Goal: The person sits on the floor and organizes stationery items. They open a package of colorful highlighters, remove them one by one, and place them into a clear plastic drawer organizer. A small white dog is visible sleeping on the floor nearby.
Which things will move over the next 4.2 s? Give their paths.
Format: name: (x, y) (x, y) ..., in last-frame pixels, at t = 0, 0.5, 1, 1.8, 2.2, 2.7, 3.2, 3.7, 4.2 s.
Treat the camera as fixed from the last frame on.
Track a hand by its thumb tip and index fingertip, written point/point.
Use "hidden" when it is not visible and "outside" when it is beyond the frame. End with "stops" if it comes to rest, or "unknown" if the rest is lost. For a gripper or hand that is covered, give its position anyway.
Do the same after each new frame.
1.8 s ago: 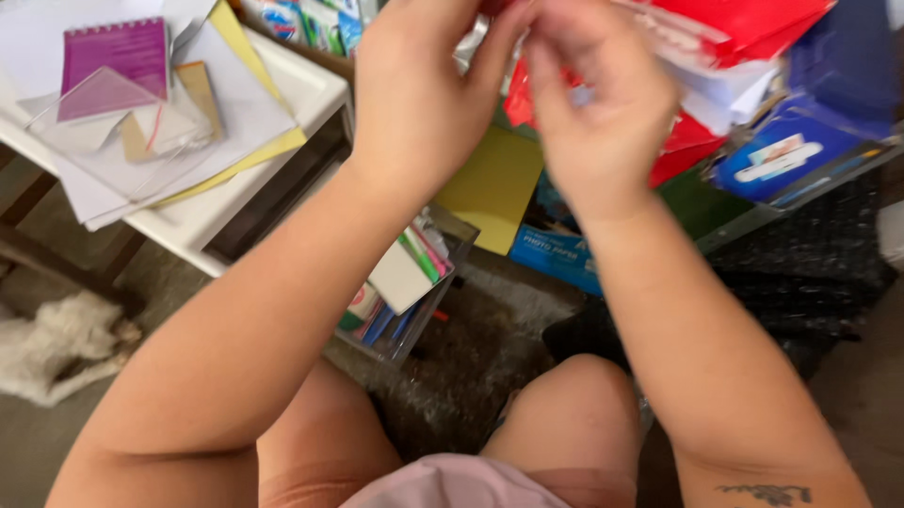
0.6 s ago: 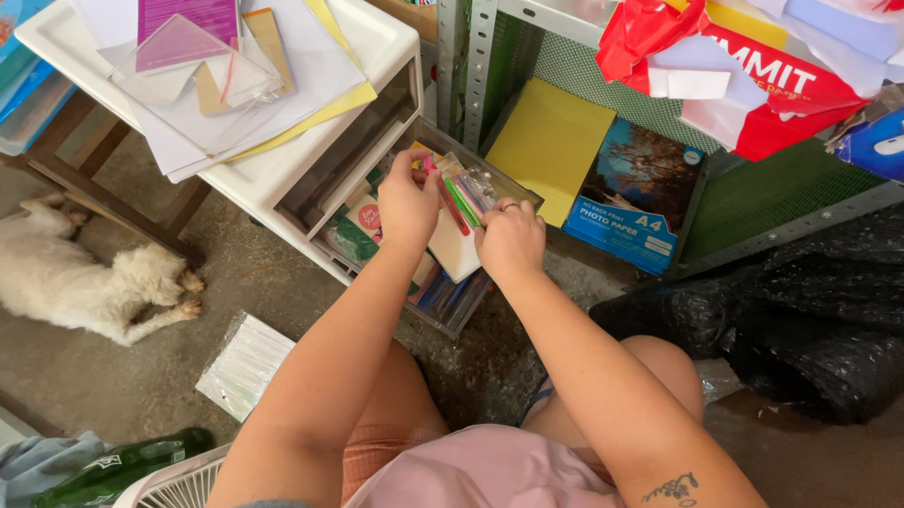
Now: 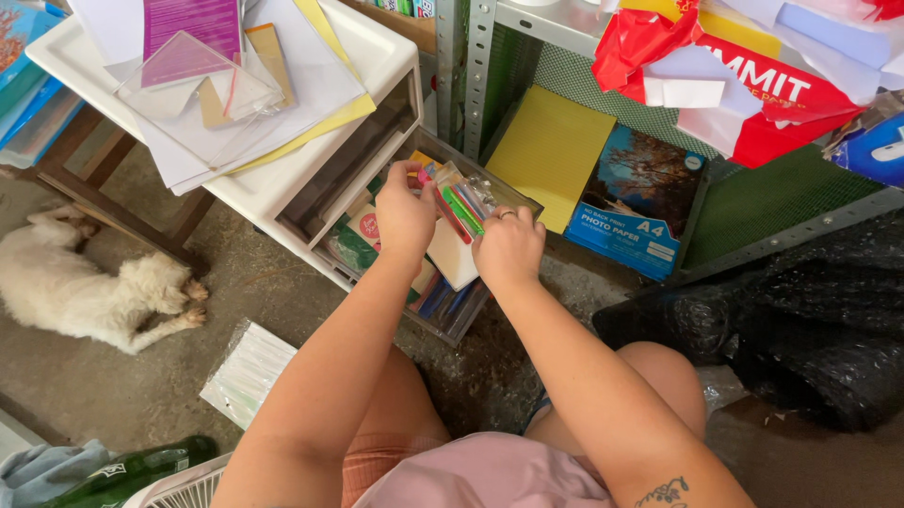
pink cutter: (448, 210) (470, 216) (474, 217) (475, 231) stops
green cutter: (462, 210) (481, 210) (481, 197) (476, 211) (478, 212) (475, 210) (477, 211) (481, 220) (493, 234)
left hand: (435, 186)/(424, 170) (453, 192)/(444, 178) (460, 207)/(446, 194) (450, 181)/(443, 174) (463, 187)/(449, 177) (458, 199)/(452, 181) (449, 195)/(456, 183) (454, 180)/(449, 175) (597, 35)/(601, 20)
right hand: (481, 239)/(488, 235) (496, 236)/(506, 231) (497, 233)/(502, 225) (491, 243)/(495, 230) (481, 250)/(485, 240) (484, 252)/(493, 239) (482, 250)/(494, 241) (490, 244)/(497, 235) (721, 35)/(725, 35)

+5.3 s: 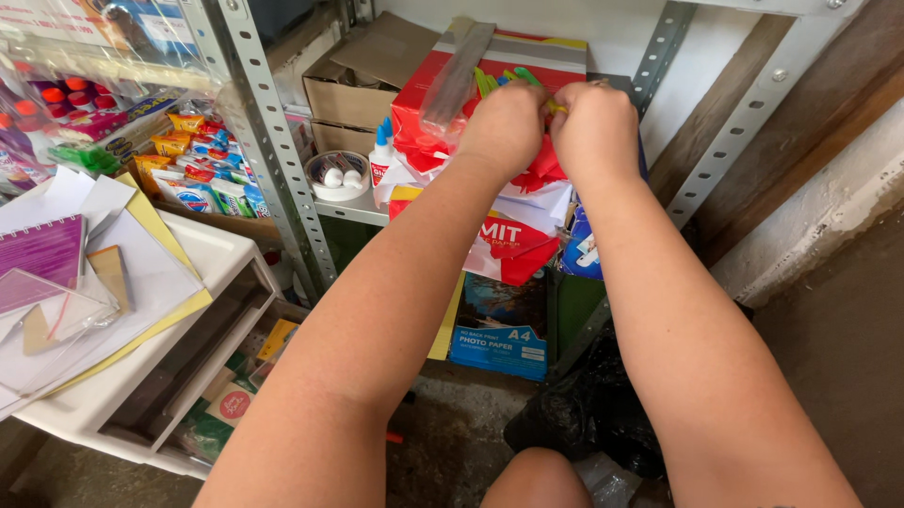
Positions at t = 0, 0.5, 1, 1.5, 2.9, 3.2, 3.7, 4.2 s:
yellow cutter: (552, 104) (516, 125) (320, 324) (324, 357) hidden hidden (311, 387) (311, 387)
left hand: (535, 112)/(541, 116) (506, 119)/(510, 108) (305, 296)/(295, 282) (319, 381)/(310, 375) (320, 375)/(291, 343) (323, 373)/(305, 344) (328, 366)/(300, 335) (446, 128)/(448, 123)
right hand: (570, 116)/(559, 115) (550, 145)/(541, 123) (368, 338)/(364, 322) (352, 337)/(354, 319) (311, 369)/(313, 356) (315, 370)/(316, 367) (348, 298)/(341, 293) (500, 112)/(496, 95)

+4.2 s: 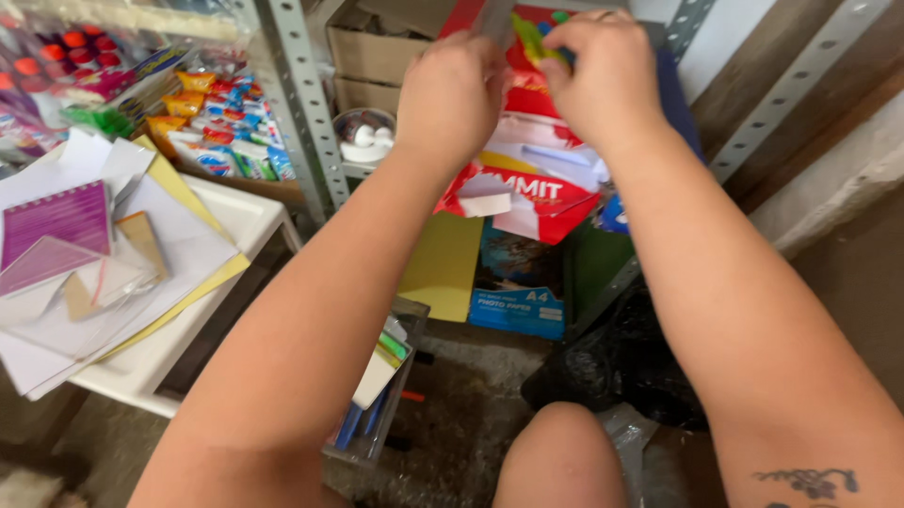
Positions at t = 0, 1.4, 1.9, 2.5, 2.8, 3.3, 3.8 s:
yellow cutter: (534, 42) (481, 88) (358, 285) (362, 330) (365, 328) (369, 327) (380, 337)
left hand: (492, 80)/(493, 75) (469, 96)/(470, 72) (347, 262)/(321, 252) (348, 314)/(328, 302) (362, 315)/(338, 302) (350, 311)/(339, 298) (351, 303)/(336, 288)
right hand: (547, 62)/(543, 43) (544, 115)/(540, 104) (389, 322)/(395, 302) (387, 356)/(394, 344) (392, 354)/(395, 354) (388, 356)/(392, 354) (419, 259)/(419, 264)

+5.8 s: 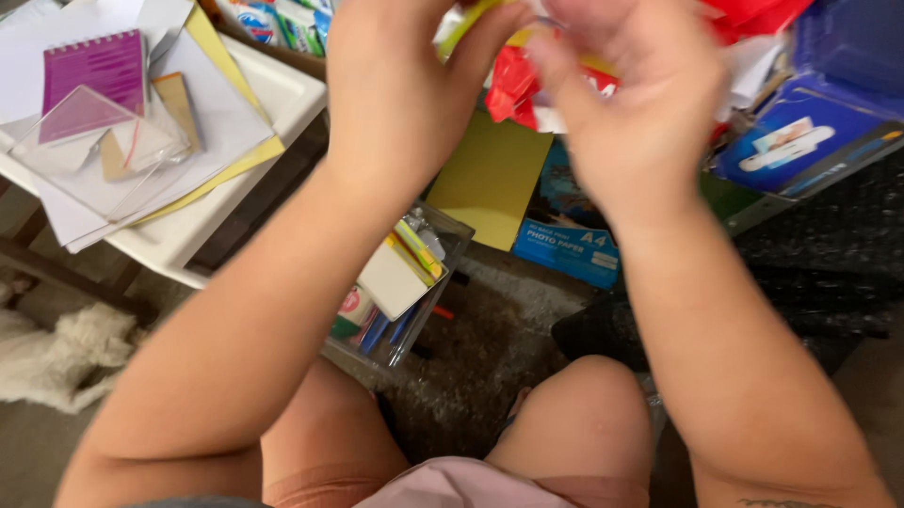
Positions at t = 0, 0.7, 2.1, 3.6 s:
yellow cutter: (469, 24) (401, 243) stops
left hand: outside/(482, 2) (390, 227)/(365, 204) (416, 259)/(380, 219) (418, 261)/(383, 221)
right hand: (535, 32)/(556, 1) (412, 271)/(418, 263) (415, 285)/(417, 280) (419, 284)/(418, 282)

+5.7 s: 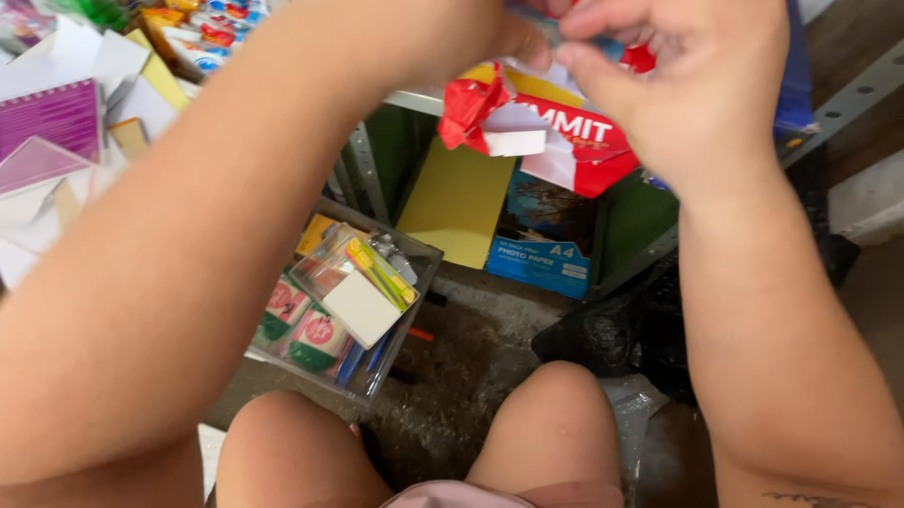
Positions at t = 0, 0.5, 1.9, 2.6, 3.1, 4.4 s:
blue cutter: (544, 24) (360, 247) (377, 258) (392, 283) stops
left hand: (538, 52)/(516, 41) (366, 231)/(345, 236) (358, 256)/(340, 243) (368, 254)/(351, 228) outside unknown
right hand: (567, 42)/(574, 28) (373, 301)/(381, 272) (390, 289)/(387, 276) (413, 189)/(411, 188) outside outside

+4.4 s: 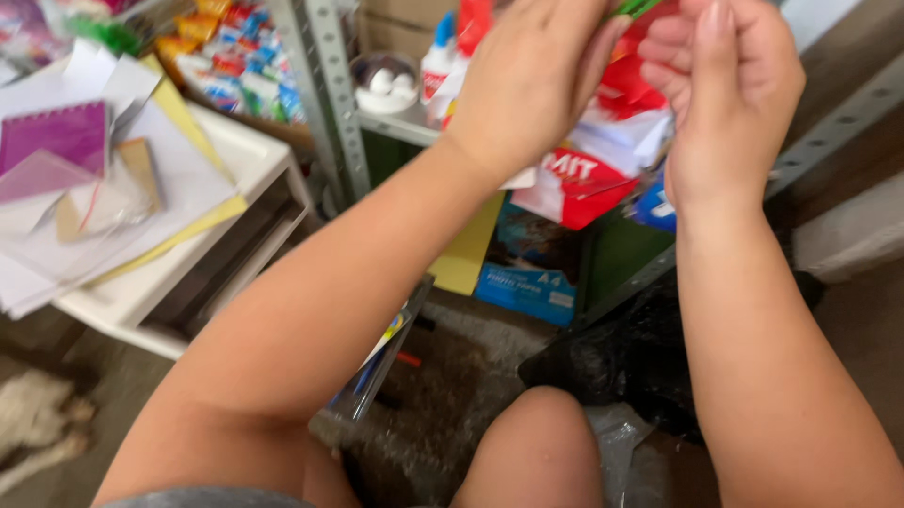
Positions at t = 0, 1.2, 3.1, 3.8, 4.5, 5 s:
green cutter: (634, 7) (352, 287) (359, 317) (359, 317) (359, 317) (328, 291)
white glue bottle with red label and blue cap: (439, 68) (439, 68) hidden (315, 286) (306, 298) (304, 285)
right hand: (687, 13)/(680, 17) (377, 326)/(373, 310) unknown

